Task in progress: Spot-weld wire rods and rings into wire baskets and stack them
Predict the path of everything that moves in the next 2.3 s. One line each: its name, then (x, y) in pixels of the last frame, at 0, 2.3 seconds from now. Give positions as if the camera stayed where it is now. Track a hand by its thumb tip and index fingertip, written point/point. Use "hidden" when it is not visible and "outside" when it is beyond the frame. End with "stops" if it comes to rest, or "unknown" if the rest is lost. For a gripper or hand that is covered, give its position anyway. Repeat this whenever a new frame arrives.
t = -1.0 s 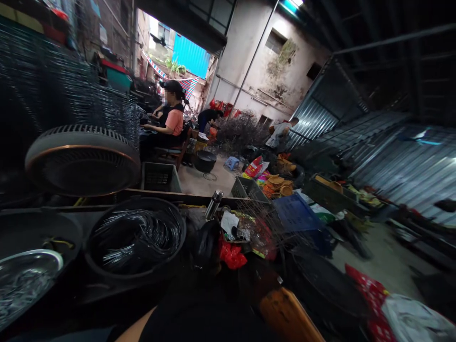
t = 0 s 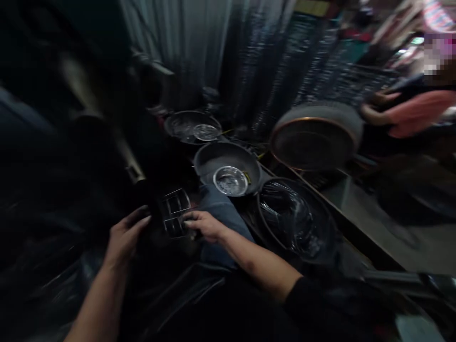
right hand: (179, 223)/(178, 221) (240, 282)/(237, 281)

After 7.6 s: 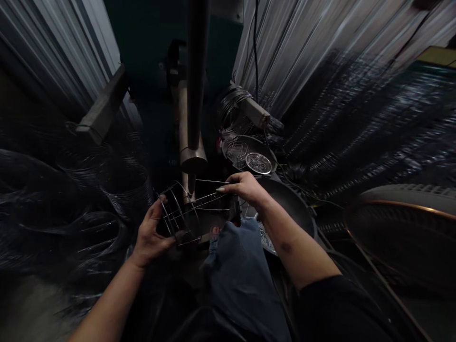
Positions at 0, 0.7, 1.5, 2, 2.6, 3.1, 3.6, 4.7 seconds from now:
round wire basket: (179, 216) (180, 209) (180, 209) (178, 209) (178, 205) (178, 203) (178, 205) (182, 205)
left hand: (181, 230)/(162, 197) (182, 224)/(163, 191) (182, 224)/(165, 189) (180, 225)/(162, 191) (180, 222)/(160, 188) (181, 218)/(161, 184) (181, 218)/(164, 186) (184, 214)/(167, 185)
right hand: (217, 190)/(224, 189) (217, 184)/(222, 182) (216, 182)/(222, 181) (230, 175)/(232, 174) (214, 190)/(219, 191) (216, 185)/(220, 186) (215, 186)/(220, 186) (216, 181)/(222, 180)

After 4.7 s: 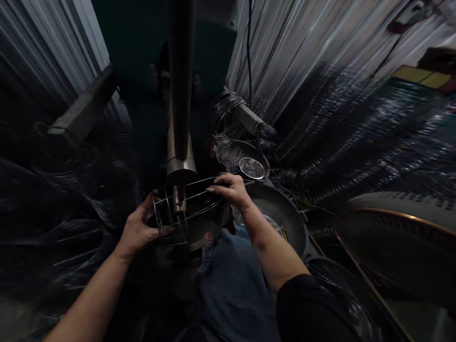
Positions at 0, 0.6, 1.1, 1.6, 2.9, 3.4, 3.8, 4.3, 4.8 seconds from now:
round wire basket: (171, 215) (168, 236) (165, 273) (165, 284) (162, 268) (155, 270) (162, 263) (173, 232) (172, 223)
bent wire handle loop: (204, 197) (205, 213) (201, 255) (200, 272) (204, 234) (202, 232) (206, 233) (210, 211) (208, 203)
left hand: (173, 224)/(156, 192) (169, 252)/(150, 211) (143, 280)/(143, 267) (162, 311)/(156, 268) unknown
right hand: (208, 189)/(214, 188) (216, 207)/(218, 201) (174, 280)/(174, 280) (167, 254)/(167, 261) (187, 235)/(189, 233) (182, 243)/(185, 235) (195, 231)/(195, 226) (201, 202)/(205, 203) (197, 195)/(200, 198)

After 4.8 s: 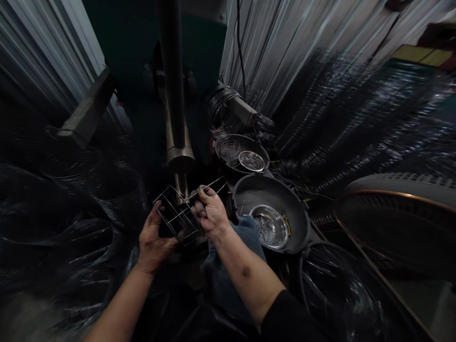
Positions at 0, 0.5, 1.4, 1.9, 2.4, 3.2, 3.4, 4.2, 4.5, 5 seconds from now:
round wire basket: (177, 214) (175, 207) (175, 214) (174, 209) (174, 207) (176, 204) (173, 214) (179, 322) (183, 317) (174, 331)
bent wire handle loop: (209, 193) (206, 189) (206, 191) (205, 187) (203, 185) (206, 182) (209, 190) (186, 266) (188, 263) (178, 242)
right hand: (197, 186)/(201, 189) (196, 179)/(200, 185) (206, 183)/(209, 190) (202, 179)/(205, 187) (198, 174)/(202, 183) (199, 171)/(202, 179) (199, 180)/(202, 188) (189, 293)/(182, 277) (205, 253)/(199, 245) (192, 234)/(187, 230)

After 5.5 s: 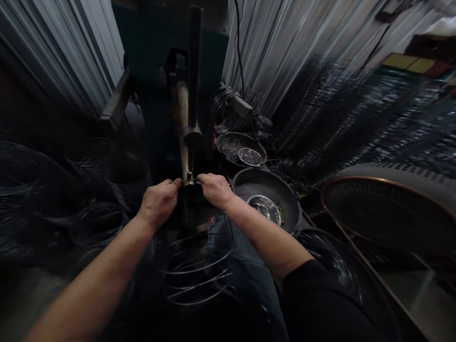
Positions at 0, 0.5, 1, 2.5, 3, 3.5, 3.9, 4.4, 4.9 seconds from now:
round wire basket: (197, 269) (202, 260) (200, 255) (195, 253) (191, 249) (191, 250) (189, 256) (196, 247) (187, 249)
bent wire handle loop: (192, 192) (193, 185) (193, 184) (189, 185) (189, 183) (188, 184) (187, 191) (210, 219) (210, 222)
left hand: (179, 188)/(182, 186) (180, 179)/(182, 182) (180, 179)/(182, 179) (177, 180)/(174, 179) (176, 178)/(171, 177) (175, 179)/(171, 178) (164, 185)/(164, 185) (167, 229)/(176, 231) (157, 234)/(167, 230)
right hand: (200, 182)/(198, 183) (200, 175)/(198, 177) (203, 176)/(198, 175) (204, 175)/(209, 177) (204, 177)/(208, 176) (205, 177)/(208, 176) (207, 185)/(211, 185) (233, 227)/(237, 220) (231, 227)/(232, 220)

